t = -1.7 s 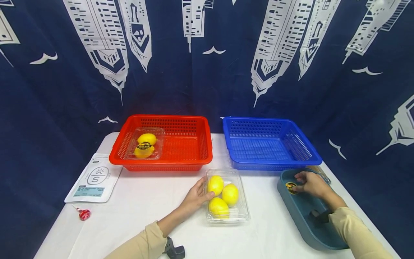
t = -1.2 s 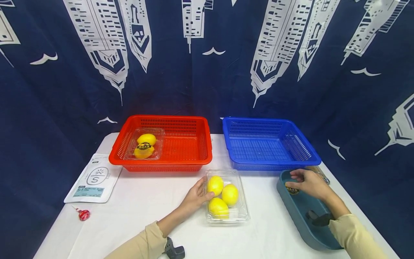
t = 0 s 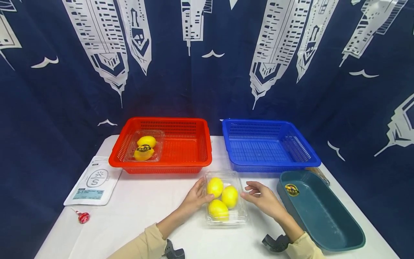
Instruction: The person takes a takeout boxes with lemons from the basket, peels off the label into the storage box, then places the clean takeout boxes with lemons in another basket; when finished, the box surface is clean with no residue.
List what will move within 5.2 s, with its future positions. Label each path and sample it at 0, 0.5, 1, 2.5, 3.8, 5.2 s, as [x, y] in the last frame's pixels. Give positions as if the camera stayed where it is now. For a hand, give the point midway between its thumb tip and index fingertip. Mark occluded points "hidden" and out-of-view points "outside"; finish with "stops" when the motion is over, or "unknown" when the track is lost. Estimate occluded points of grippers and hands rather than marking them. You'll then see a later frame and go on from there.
clear plastic box with three lemons: [225, 199] [224, 199] [225, 199] [227, 201] [227, 201] [253, 207]
left hand: [213, 185] [212, 186] [213, 186] [236, 159] [241, 150] [241, 150]
right hand: [248, 188] [243, 190] [241, 192] [242, 191] [242, 192] [270, 196]

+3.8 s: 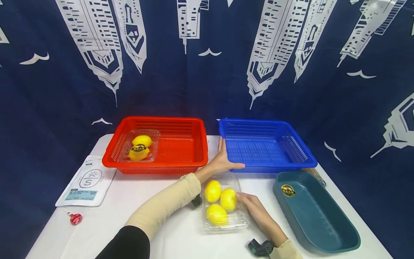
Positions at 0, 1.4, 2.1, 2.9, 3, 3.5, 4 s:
clear plastic box with three lemons: [223, 202] [249, 209] [266, 175] [273, 143] [274, 141] [277, 136] [277, 141]
right hand: [238, 193] [266, 198] [281, 166] [291, 133] [290, 132] [292, 130] [290, 138]

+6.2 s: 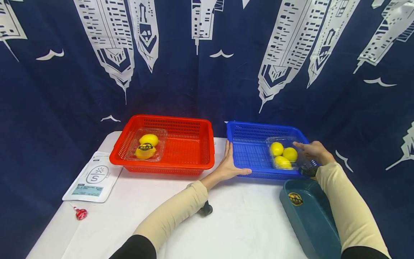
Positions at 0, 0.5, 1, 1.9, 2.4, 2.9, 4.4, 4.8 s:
left hand: [245, 155] [245, 155] [245, 154] [247, 155] [227, 144] [175, 140] [132, 149] [132, 148]

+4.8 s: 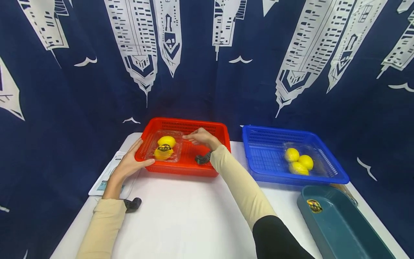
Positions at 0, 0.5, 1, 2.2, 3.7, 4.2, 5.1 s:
clear plastic box with two lemons: [166, 146] [165, 146] [166, 146] [166, 145] [186, 138] [200, 143] [227, 174]
right hand: [189, 139] [187, 142] [183, 145] [182, 142] [202, 129] [220, 139] [248, 169]

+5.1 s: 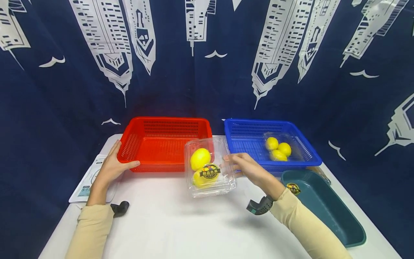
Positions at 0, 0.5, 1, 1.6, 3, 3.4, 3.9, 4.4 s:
clear plastic box with two lemons: [209, 167] [220, 190] [224, 198] [224, 197] [226, 197] [226, 197] [226, 197] hidden
right hand: [228, 160] [238, 183] [243, 191] [243, 191] [246, 191] [246, 191] [245, 190] [245, 182]

